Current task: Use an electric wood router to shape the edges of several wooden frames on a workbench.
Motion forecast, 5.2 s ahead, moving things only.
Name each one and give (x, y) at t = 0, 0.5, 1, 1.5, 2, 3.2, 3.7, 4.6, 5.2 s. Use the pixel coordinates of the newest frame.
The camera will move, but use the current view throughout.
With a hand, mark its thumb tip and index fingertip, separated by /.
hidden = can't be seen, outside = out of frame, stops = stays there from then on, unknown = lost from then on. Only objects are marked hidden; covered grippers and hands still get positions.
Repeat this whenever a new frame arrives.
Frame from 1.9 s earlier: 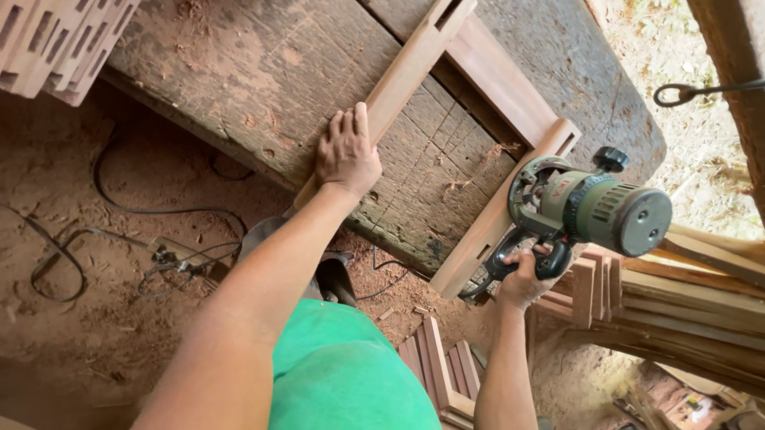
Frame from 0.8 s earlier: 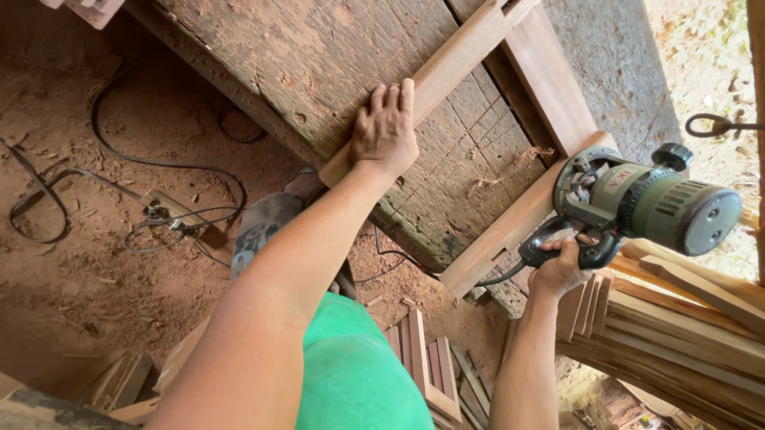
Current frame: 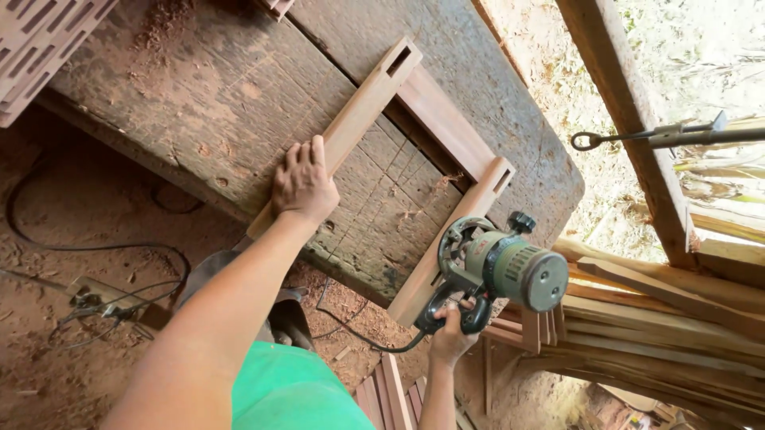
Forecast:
green electric wood router: (495, 268) (528, 220) (532, 217) (520, 242) (468, 309) (476, 351) (496, 360) stops
U-shaped wooden frame with slots: (445, 122) (442, 124) (441, 124) (451, 123) (461, 119) (474, 155) (474, 159) (414, 116) (412, 103)
left hand: (324, 174)/(316, 134) (329, 177)/(318, 138) (323, 173)/(318, 138) (332, 171)/(323, 134) (347, 163)/(334, 130) (316, 218)/(307, 171) (314, 251)/(310, 250) (266, 255)/(280, 256) (344, 257)/(379, 232)
right hand: (452, 307)/(469, 298) (485, 258)/(500, 252) (488, 255)/(501, 251) (469, 280)/(489, 275) (419, 348)/(427, 342) (448, 382)/(444, 385) (463, 392)/(465, 387) (462, 393)/(462, 388) (458, 387)/(464, 382)

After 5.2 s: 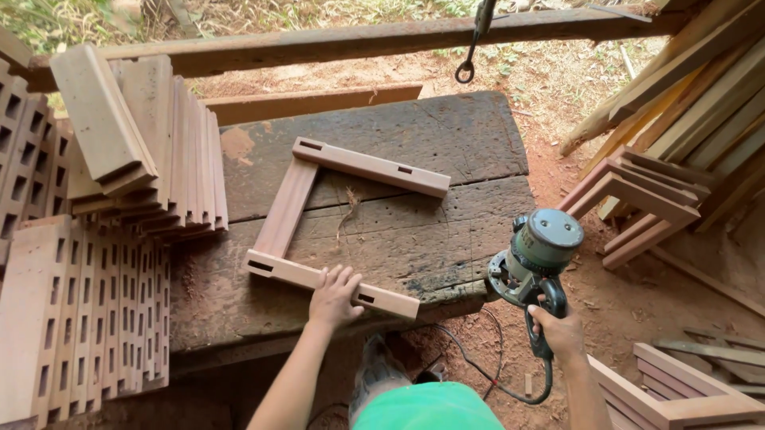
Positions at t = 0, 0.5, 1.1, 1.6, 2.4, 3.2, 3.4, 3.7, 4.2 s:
green electric wood router: (537, 262) (523, 255) (522, 268) (503, 234) (494, 211) (495, 203) (493, 201) (492, 204) (486, 220)
U-shaped wooden frame with slots: (287, 207) (309, 224) (306, 209) (305, 219) (355, 249) (329, 248) (325, 248) (319, 244) (309, 224)
left hand: (359, 309)/(357, 274) (433, 273)/(406, 259) (419, 226)/(407, 243) (440, 232)/(428, 226) (465, 231)/(461, 224) (459, 226)/(453, 221) (457, 225)/(451, 220) (456, 226)/(449, 221) (456, 235)/(449, 230)
right hand: (534, 310)/(539, 303) (524, 298)/(523, 299) (518, 331)/(525, 315) (517, 288)/(515, 281) (505, 268)/(508, 260) (504, 257)/(508, 249) (504, 254)/(506, 247) (504, 258)/(507, 248) (487, 274)/(488, 267)

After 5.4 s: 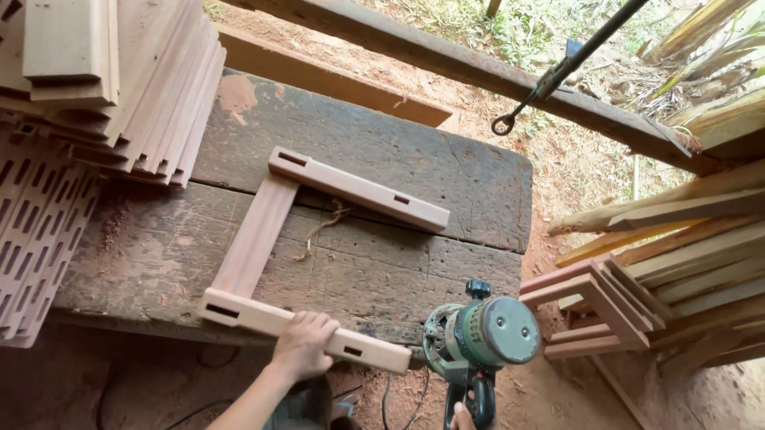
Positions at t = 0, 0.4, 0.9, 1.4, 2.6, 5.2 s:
green electric wood router: (478, 339) (487, 248) (490, 235) (494, 224) (500, 215) hidden
U-shaped wooden frame with slots: (257, 235) (269, 250) (272, 272) (287, 276) (289, 281) (254, 250)
left hand: (326, 348)/(334, 329) (374, 355)/(358, 329) (440, 241)/(435, 218) (451, 236)/(451, 225) (453, 229)/(450, 220) (358, 192)/(365, 172)
right hand: (462, 397)/(470, 385) (474, 307)/(480, 298) (484, 289)/(486, 280) (481, 281)/(483, 273) (492, 272)/(492, 265) unknown

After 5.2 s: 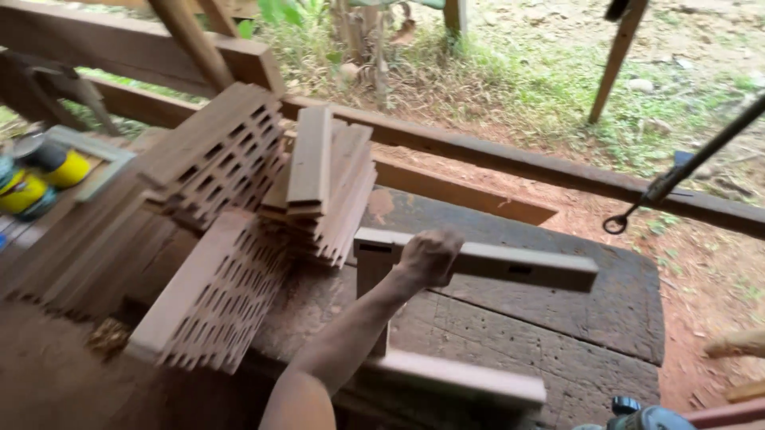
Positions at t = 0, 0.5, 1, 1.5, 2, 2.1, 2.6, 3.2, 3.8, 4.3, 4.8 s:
green electric wood router: hidden hidden hidden (583, 411) (583, 403) (570, 383) (543, 340) (534, 333) (532, 322) (530, 315) (529, 310)
U-shaped wooden frame with slots: (373, 299) (351, 305) (360, 305) (349, 289) (354, 280) (355, 280) (359, 272) (361, 283) (361, 286) (359, 285) (354, 282)
left hand: (446, 259)/(451, 244) (434, 276)/(443, 261) (469, 277)/(467, 273) (475, 246)/(471, 256) (479, 240)/(476, 252) (478, 241)/(475, 247) (491, 232)/(480, 235) (490, 234)/(483, 229) (490, 229)/(483, 230) (488, 224)/(478, 233) (488, 229)/(477, 239)

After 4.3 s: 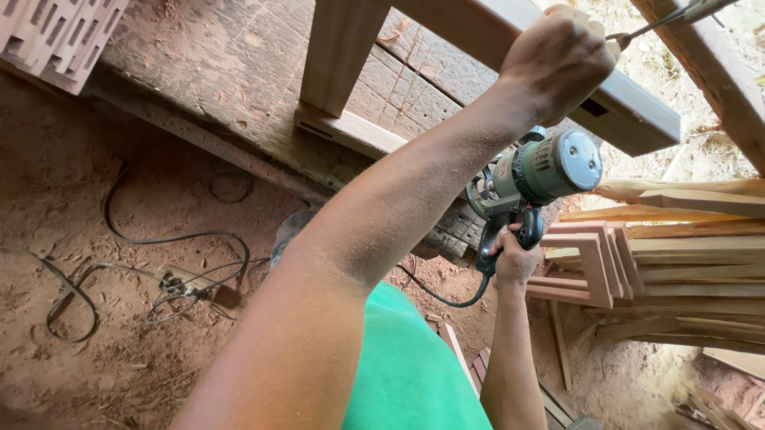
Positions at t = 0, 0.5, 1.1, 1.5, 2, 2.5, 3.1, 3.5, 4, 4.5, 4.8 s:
green electric wood router: (531, 176) (532, 170) (530, 180) (525, 189) (515, 247) (496, 260) (489, 256) (492, 255) (504, 263) (497, 259) (500, 253)
U-shaped wooden frame with slots: (342, 48) (340, 38) (340, 39) (338, 37) (335, 47) (346, 35) (300, 47) (293, 72) (355, 108) (363, 129) outside
left hand: (596, 42)/(573, 50) (594, 52)/(571, 60) (587, 47)/(575, 49) (588, 47)/(574, 48) (576, 48)/(552, 65) (572, 27)/(558, 28) (442, 57)/(439, 44) (369, 209)/(365, 175) (420, 238)/(417, 214) (540, 157)/(558, 93) (547, 86)/(540, 33)
right hand: (505, 235)/(513, 226) (506, 229)/(514, 220) (499, 236)/(506, 230) (493, 244)/(500, 239) (483, 301)/(494, 290) (472, 307)/(474, 301) (460, 303)/(461, 296) (459, 302)/(461, 297) (471, 309)/(471, 302) (463, 304)/(466, 297) (470, 297)/(473, 292)

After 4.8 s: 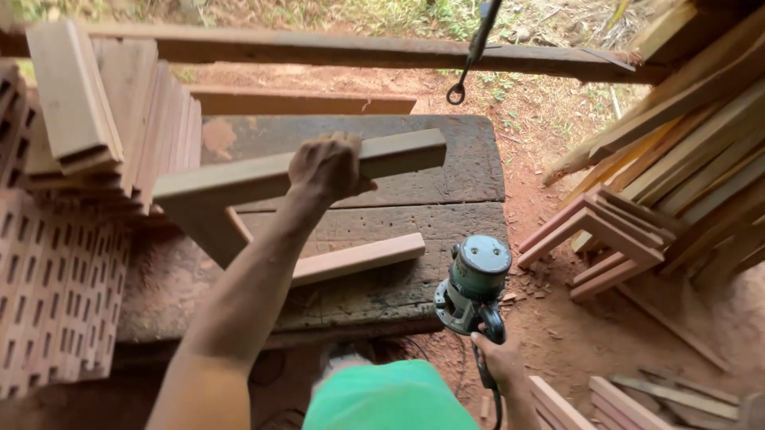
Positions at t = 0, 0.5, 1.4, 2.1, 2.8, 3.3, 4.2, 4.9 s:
green electric wood router: (475, 284) (466, 275) (438, 241) (431, 235) (426, 226) (428, 224) (435, 233) (467, 278)
U-shaped wooden frame with slots: (213, 234) (225, 227) (238, 228) (245, 227) (248, 230) (246, 228) (234, 227) (215, 222)
left hand: (377, 175)/(343, 160) (359, 144)/(352, 159) (371, 137)/(364, 153) (372, 133)/(367, 145) (371, 131)/(369, 142) (374, 136)/(370, 150) (372, 132)/(365, 142) (352, 139)/(343, 146)
right hand: (477, 336)/(479, 330) (466, 327)/(470, 316) (450, 293)/(453, 286) (445, 285)/(447, 280) (439, 273)/(441, 266) (441, 270)/(442, 264) (440, 291)/(443, 281) (471, 330)/(473, 324)

